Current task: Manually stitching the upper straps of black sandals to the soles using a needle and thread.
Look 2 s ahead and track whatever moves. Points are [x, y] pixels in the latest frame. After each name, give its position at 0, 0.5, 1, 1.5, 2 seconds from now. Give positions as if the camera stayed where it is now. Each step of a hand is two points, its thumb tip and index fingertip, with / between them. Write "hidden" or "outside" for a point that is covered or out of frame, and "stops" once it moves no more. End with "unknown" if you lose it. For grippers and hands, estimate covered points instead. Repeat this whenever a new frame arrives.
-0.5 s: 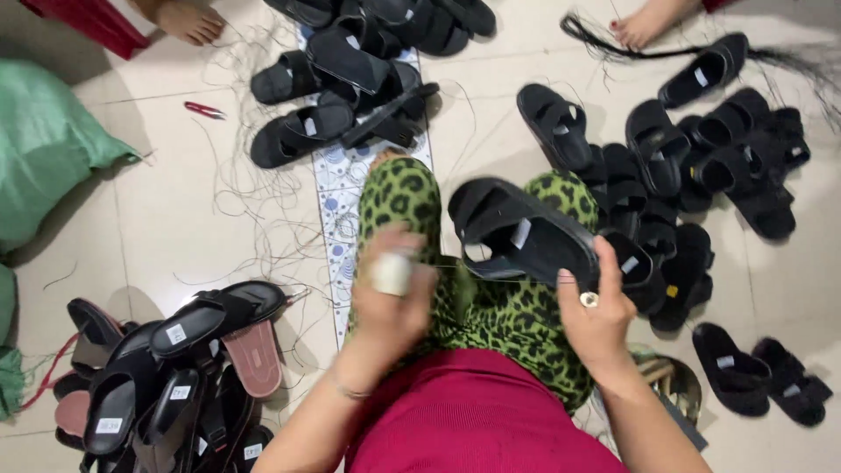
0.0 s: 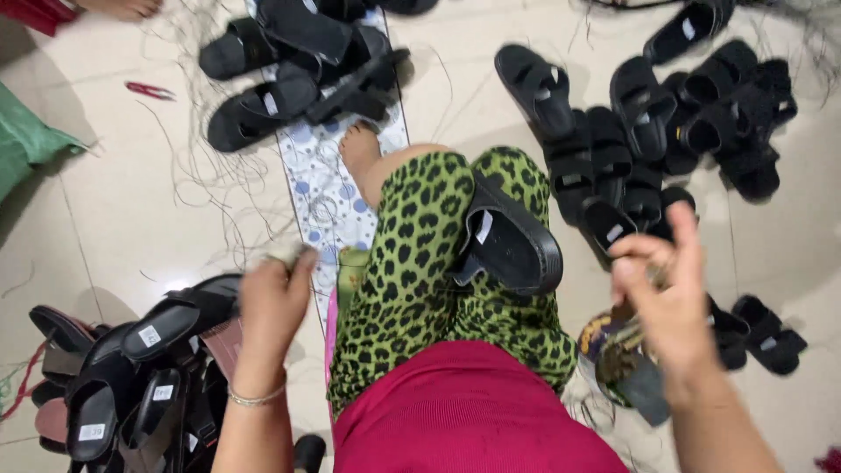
stitching needle (awl): hidden [539, 277] [542, 274] [526, 263] [534, 277]
left hand: [322, 261]/[310, 272] [512, 298]/[512, 221] [521, 291]/[524, 222] [496, 294]/[504, 276] [510, 284]/[524, 244]
right hand: [619, 274]/[658, 214] [587, 308]/[544, 273] [573, 290]/[558, 267] [550, 275]/[548, 260] [569, 294]/[557, 266]

